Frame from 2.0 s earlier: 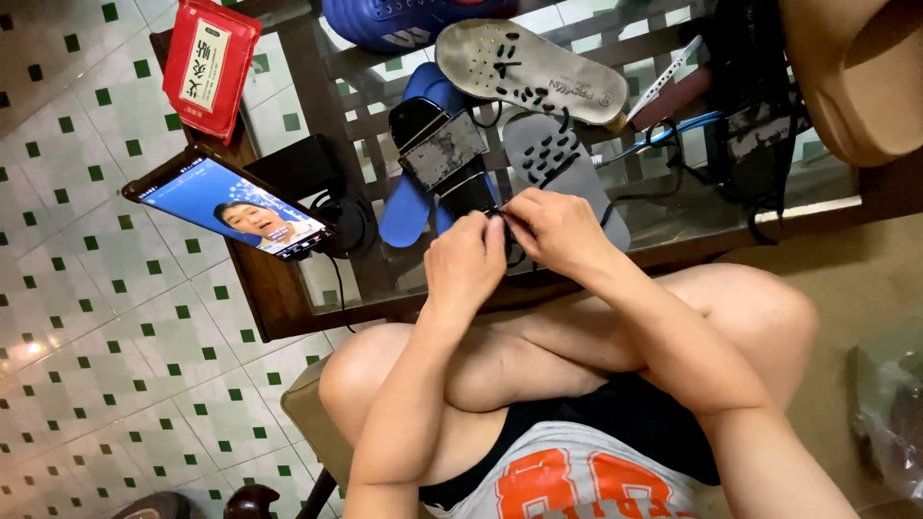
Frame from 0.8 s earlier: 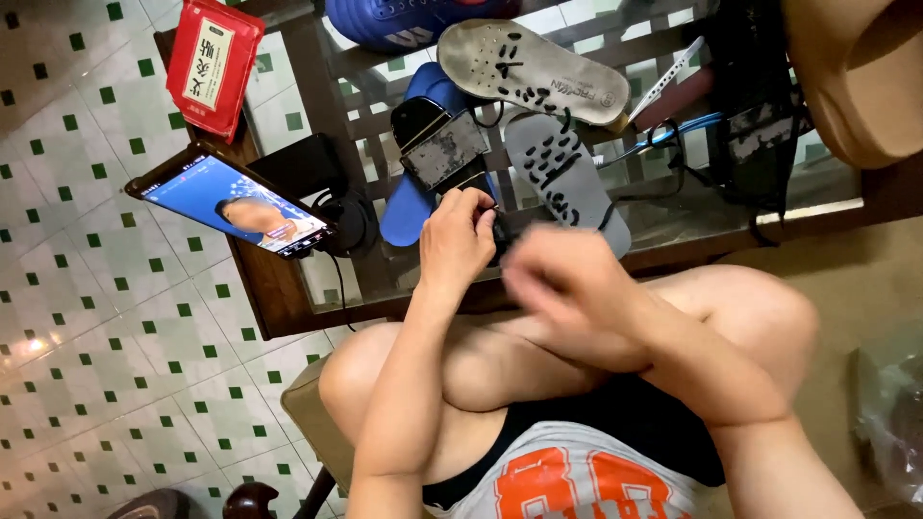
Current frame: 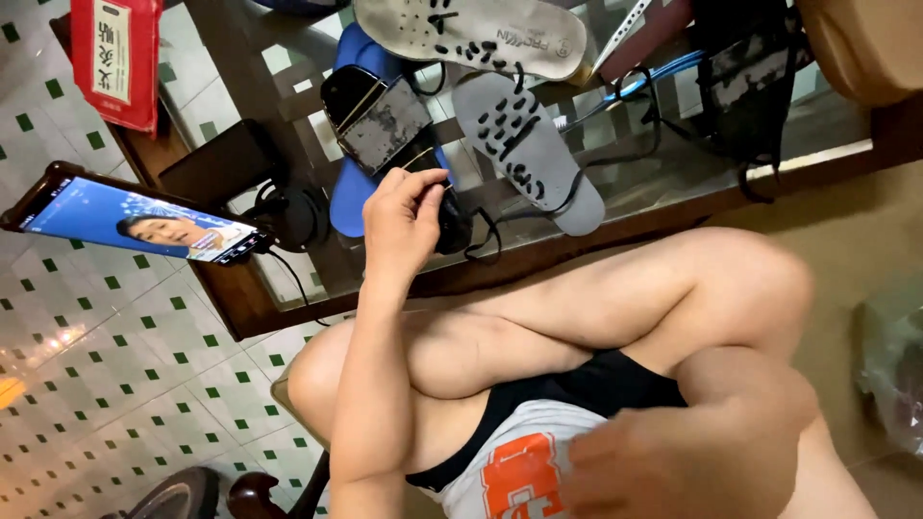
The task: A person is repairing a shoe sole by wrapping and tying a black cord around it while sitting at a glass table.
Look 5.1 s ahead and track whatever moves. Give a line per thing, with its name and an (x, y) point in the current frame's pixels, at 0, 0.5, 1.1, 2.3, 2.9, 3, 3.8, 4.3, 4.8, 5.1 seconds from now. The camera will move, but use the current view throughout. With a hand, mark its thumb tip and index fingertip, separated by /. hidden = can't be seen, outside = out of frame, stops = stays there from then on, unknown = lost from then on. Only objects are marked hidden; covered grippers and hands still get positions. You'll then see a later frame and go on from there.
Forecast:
black sandal with worn grey strap and rubber bands: (398, 148) (398, 148) (394, 160) stops
black cord: (487, 235) (486, 233) (473, 253) (468, 260) (470, 253) (473, 257) (473, 255) (461, 263) (453, 269) (455, 267)
left hand: (433, 188)/(446, 178) (431, 187)/(429, 183) (444, 204)/(445, 205) (431, 194)/(426, 174) (436, 205)/(427, 180) (438, 209)/(431, 186) (424, 197)/(427, 190) (420, 203)/(439, 213) (427, 198)/(434, 184) (426, 200)/(435, 192)
right hand: (519, 259)/(505, 256) (502, 291)/(486, 281) (464, 198)/(450, 190) (452, 222)/(451, 198) (471, 217)/(484, 222) (475, 220)/(490, 226) (460, 216)/(455, 212) (452, 214)/(447, 206) (447, 204)/(439, 205) (441, 206)/(428, 203)

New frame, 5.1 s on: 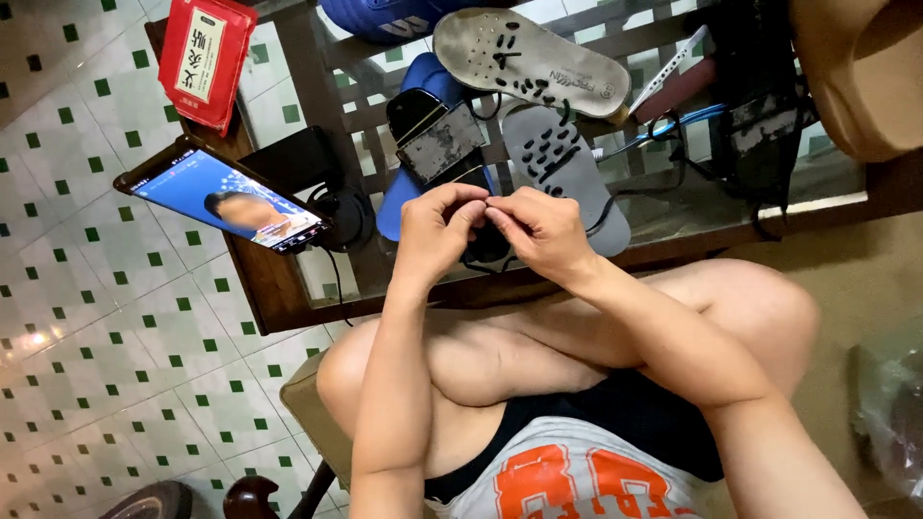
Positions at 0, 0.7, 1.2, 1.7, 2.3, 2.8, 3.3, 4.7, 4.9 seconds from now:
black cord: (499, 265) (512, 242) (506, 247) (509, 247) (516, 245) (501, 234) (500, 232) (495, 219) (495, 219)
left hand: (477, 204)/(487, 196) (462, 201)/(466, 202) (472, 194)/(468, 201) (470, 189)/(476, 198) (463, 193)/(473, 181) (475, 211)/(453, 199) (474, 213)/(442, 188) (480, 179)/(472, 188) (491, 175)/(481, 185)
right hand: (495, 207)/(483, 204) (489, 199)/(488, 199) (486, 194)/(497, 198) (485, 194)/(496, 200) (504, 184)/(507, 185) (494, 207)/(500, 209) (496, 207)/(505, 206) (500, 217)/(513, 227) (500, 216)/(514, 227)

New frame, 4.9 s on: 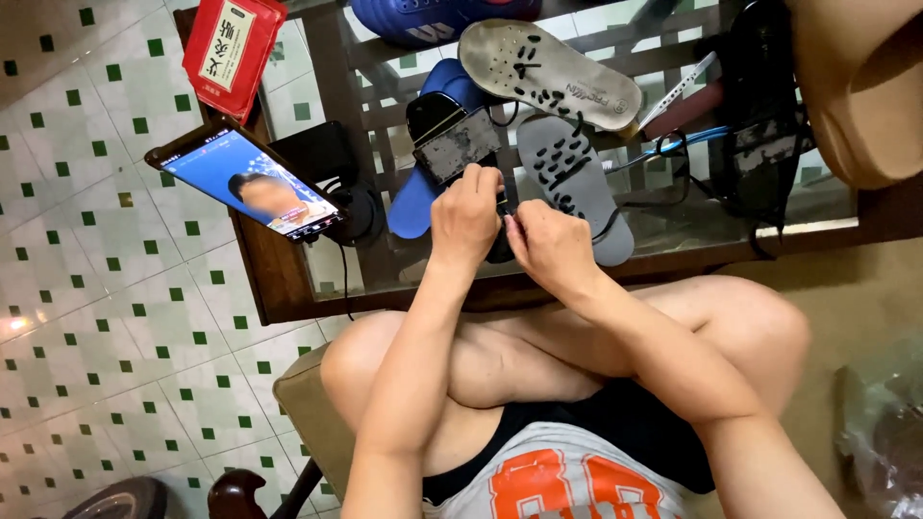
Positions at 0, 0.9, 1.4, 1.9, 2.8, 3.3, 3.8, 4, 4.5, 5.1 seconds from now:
black sandal with worn grey strap and rubber bands: (464, 167) (465, 170) (464, 169) (461, 169) (445, 162) (419, 155) (441, 153) (444, 153) (474, 156) (516, 165)
black cord: (506, 222) (510, 228) (563, 334) (504, 227) (625, 256) (507, 249) (515, 265) (522, 267) hidden hidden
left hand: (505, 179)/(494, 188) (502, 226)/(504, 219) (541, 490)/(583, 469) (465, 240)/(457, 239) (494, 213)/(479, 190) (474, 202)/(456, 174) (505, 217)/(477, 189) (501, 214)/(477, 188) (512, 223)/(497, 194) (535, 239)/(516, 207)
right hand: (511, 219)/(523, 231) (516, 217)/(530, 228) (518, 218)/(532, 221) (519, 220)/(512, 216) (527, 230)/(516, 194) (508, 250)/(507, 257) (510, 270)/(530, 288) (520, 271)/(543, 290) (540, 213)/(524, 205) (546, 223)/(540, 229)

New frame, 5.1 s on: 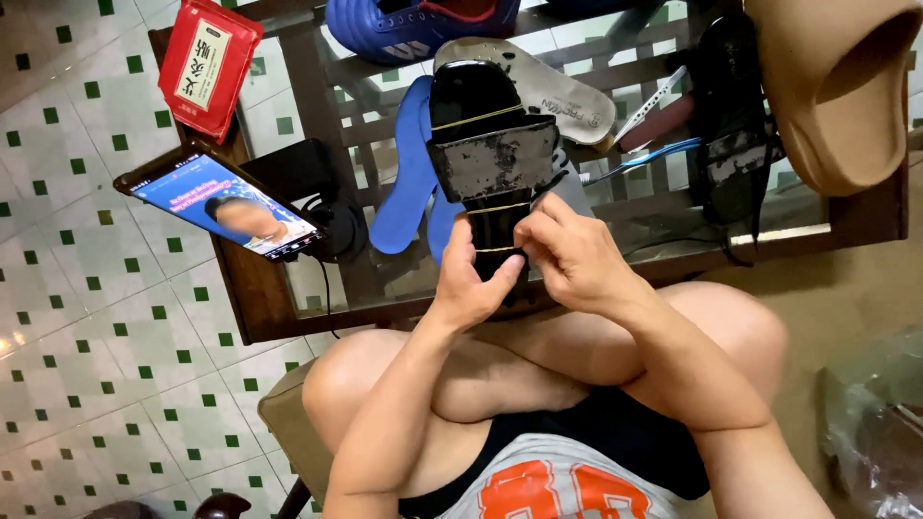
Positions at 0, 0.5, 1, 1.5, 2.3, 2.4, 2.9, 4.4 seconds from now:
left hand: (516, 254)/(496, 223) (514, 259)/(501, 226) (515, 260)/(502, 226) (514, 251)/(498, 219) (239, 270)/(170, 275) (217, 269)/(137, 255) (218, 247)/(185, 226) (183, 248)/(187, 229)
right hand: (525, 239)/(520, 245) (531, 249)/(521, 261) (519, 249)/(516, 249) (516, 242)/(521, 216) (525, 213)/(514, 209) (518, 218)/(509, 217) (504, 220)/(498, 219) (512, 217)/(509, 220)

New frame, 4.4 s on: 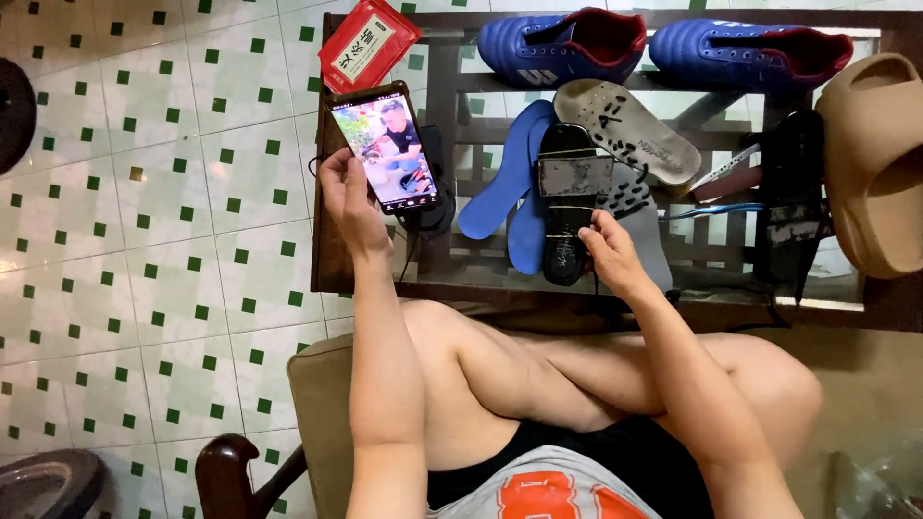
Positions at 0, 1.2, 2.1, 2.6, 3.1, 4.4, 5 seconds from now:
black sandal with worn grey strap and rubber bands: (570, 198) (568, 199) (604, 184) (603, 182) (583, 177) (595, 188) (589, 179)
black cord: (596, 281) (596, 281) (610, 280) (610, 269) (593, 279) (594, 247) (595, 238)
left hand: (356, 160)/(354, 150) (370, 194)/(330, 165) (581, 223)/(592, 215) (581, 225)/(584, 231) (570, 223)/(573, 228) (588, 231)/(587, 237) (587, 226)/(583, 233)
right hand: (584, 232)/(579, 235) (584, 232)/(580, 233) (614, 226)/(603, 220) (610, 235)/(594, 237) (587, 258)/(603, 221) (601, 248)/(596, 237) (598, 237)/(601, 214)

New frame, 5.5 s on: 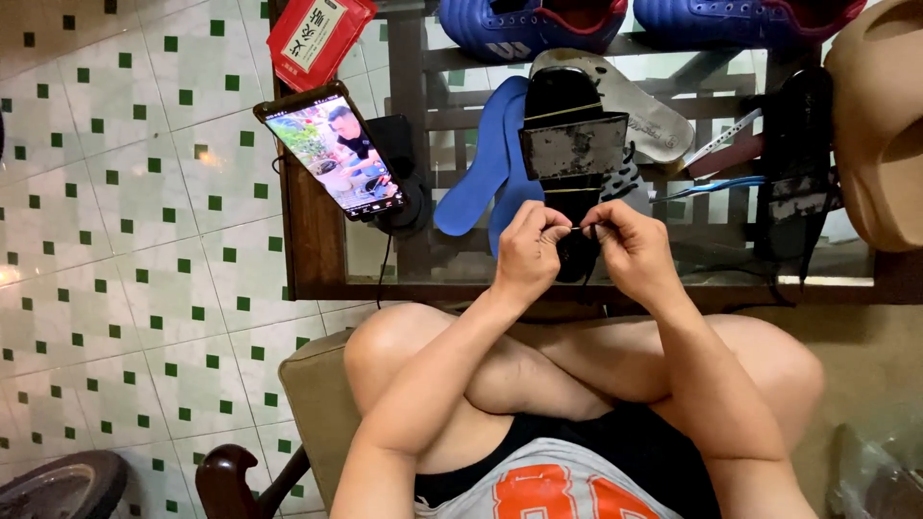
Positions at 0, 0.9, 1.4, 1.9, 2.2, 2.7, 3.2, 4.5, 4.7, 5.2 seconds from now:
black sandal with worn grey strap and rubber bands: (570, 170) (572, 182) (578, 179) (578, 180) (577, 189) (580, 184) (584, 185) (596, 187) stops
black cord: (588, 265) (583, 266) (590, 270) (591, 261) (595, 268) (600, 268) (605, 270) (615, 282) stops
left hand: (567, 220)/(565, 228) (583, 236)/(553, 245) (577, 246)/(560, 246) (578, 244)/(561, 250) (581, 249)/(566, 257) (588, 250)/(573, 255) (594, 252)/(579, 254) (577, 251)/(581, 249) (583, 255)/(585, 252) (590, 248)/(579, 246)
right hand: (597, 224)/(586, 226) (581, 230)/(570, 230) (584, 240)/(579, 223) (595, 242)/(588, 238) (602, 242)/(593, 241) (605, 238)/(602, 238) (612, 235)/(605, 239) (615, 242)/(603, 230) (610, 248)/(601, 231) (606, 245)/(603, 233)

